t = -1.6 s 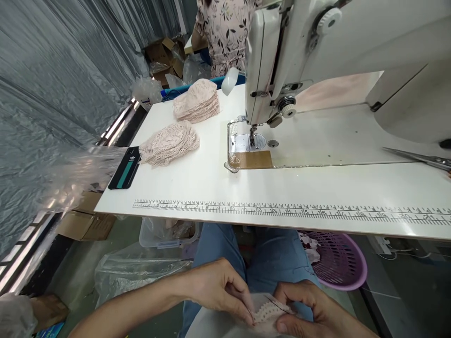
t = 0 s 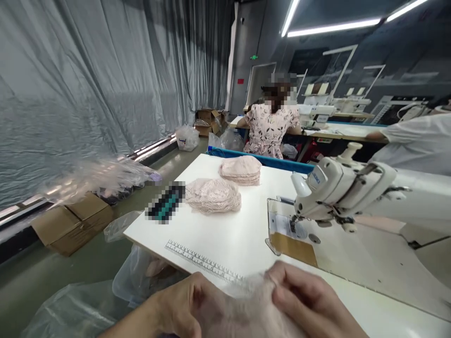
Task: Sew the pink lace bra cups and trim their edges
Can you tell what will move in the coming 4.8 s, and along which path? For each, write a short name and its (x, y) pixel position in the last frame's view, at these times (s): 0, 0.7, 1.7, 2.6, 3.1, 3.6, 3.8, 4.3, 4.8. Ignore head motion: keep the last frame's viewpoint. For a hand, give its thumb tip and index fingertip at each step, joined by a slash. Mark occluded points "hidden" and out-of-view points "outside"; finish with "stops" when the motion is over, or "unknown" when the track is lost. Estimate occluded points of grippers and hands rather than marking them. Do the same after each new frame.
pink lace bra cup with mesh lining: (243, 310) (236, 156) (243, 163) stops
pink lace cup panel: hidden hidden (208, 196) (237, 184) (328, 279) outside outside outside outside
pink lace cup panel: hidden hidden (210, 197) (238, 185) (331, 282) outside outside outside outside
left hand: outside (225, 153)/(223, 143) (222, 200)/(223, 203) (239, 193)/(237, 202) (363, 308)/(321, 259) outside outside outside outside

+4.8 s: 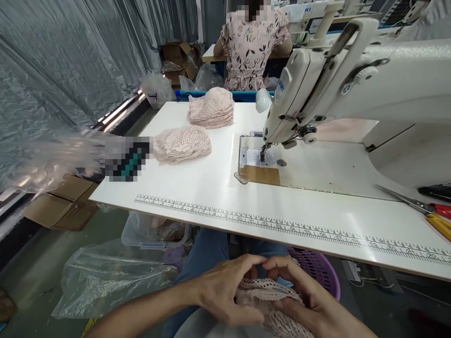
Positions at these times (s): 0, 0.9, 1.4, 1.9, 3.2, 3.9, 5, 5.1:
pink lace cup panel: (268, 302) (255, 295) (261, 292) (269, 293) (265, 320) (272, 323) (261, 313) (262, 314)
pink lace cup panel: (270, 304) (257, 297) (263, 294) (270, 295) (267, 322) (274, 325) (263, 315) (264, 317)
left hand: (255, 307)/(270, 264) (260, 313)/(270, 276) (254, 301)/(271, 273) (252, 291)/(273, 279) (275, 329)/(264, 308) (276, 324)/(268, 333) (265, 330)/(256, 321) (269, 337)/(259, 321)
right hand: (278, 293)/(265, 268) (269, 287)/(281, 304) (276, 292)/(284, 306) unknown

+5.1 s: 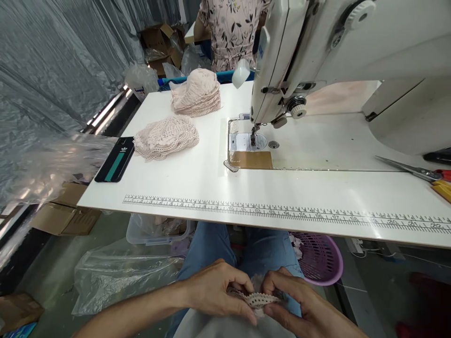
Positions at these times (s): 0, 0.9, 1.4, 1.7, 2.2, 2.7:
pink lace cup panel: (259, 304) (260, 304) (261, 305) (267, 299) (262, 301) (257, 304)
left hand: (264, 326)/(255, 309) (262, 312)/(257, 308) (260, 313)/(260, 303) (262, 309)/(259, 296) (255, 286)/(257, 296) (261, 309)/(255, 300)
right hand: (266, 299)/(268, 304) (262, 300)/(271, 306) (269, 291)/(277, 303) (273, 284)/(279, 298) (267, 286)/(263, 291) (263, 289)/(267, 305)

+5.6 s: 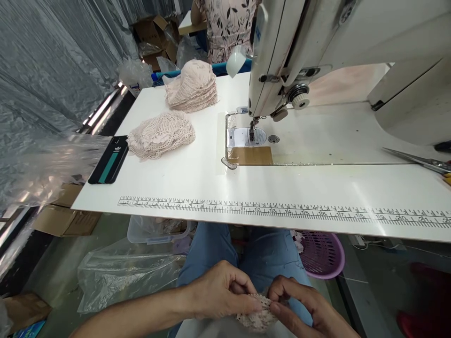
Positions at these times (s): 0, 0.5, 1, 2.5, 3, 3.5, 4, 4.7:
pink lace cup panel: (256, 314) (257, 309) (258, 309) (256, 310) (260, 310) (263, 311) (265, 311) (284, 309)
pink lace cup panel: (258, 315) (259, 311) (260, 311) (258, 312) (261, 312) (264, 313) (267, 313) (286, 311)
left hand: (265, 306)/(261, 311) (266, 306)/(260, 310) (263, 304)/(263, 307) (279, 308)/(258, 306) (275, 306)/(273, 303) (276, 307)/(274, 306) (274, 300)/(268, 303) (288, 290)/(269, 288)

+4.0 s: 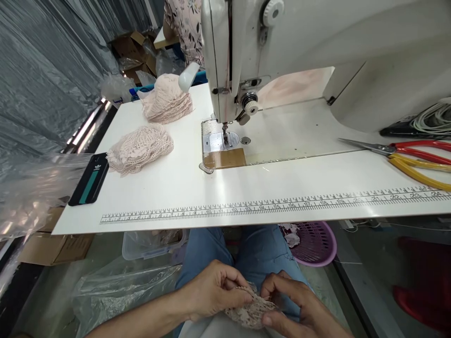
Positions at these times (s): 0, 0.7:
pink lace cup panel: (249, 309) (263, 304)
pink lace cup panel: (252, 311) (266, 306)
left hand: (256, 297)/(254, 301) (262, 284)/(251, 285)
right hand: (259, 306)/(265, 307) (283, 301)/(283, 299)

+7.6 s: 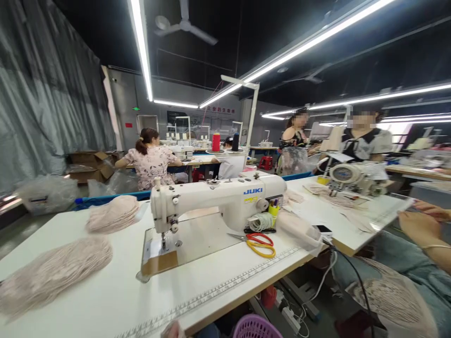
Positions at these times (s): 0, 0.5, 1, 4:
pink lace cup panel: hidden outside (99, 287) (126, 283)
pink lace cup panel: hidden outside (190, 258) (190, 262)

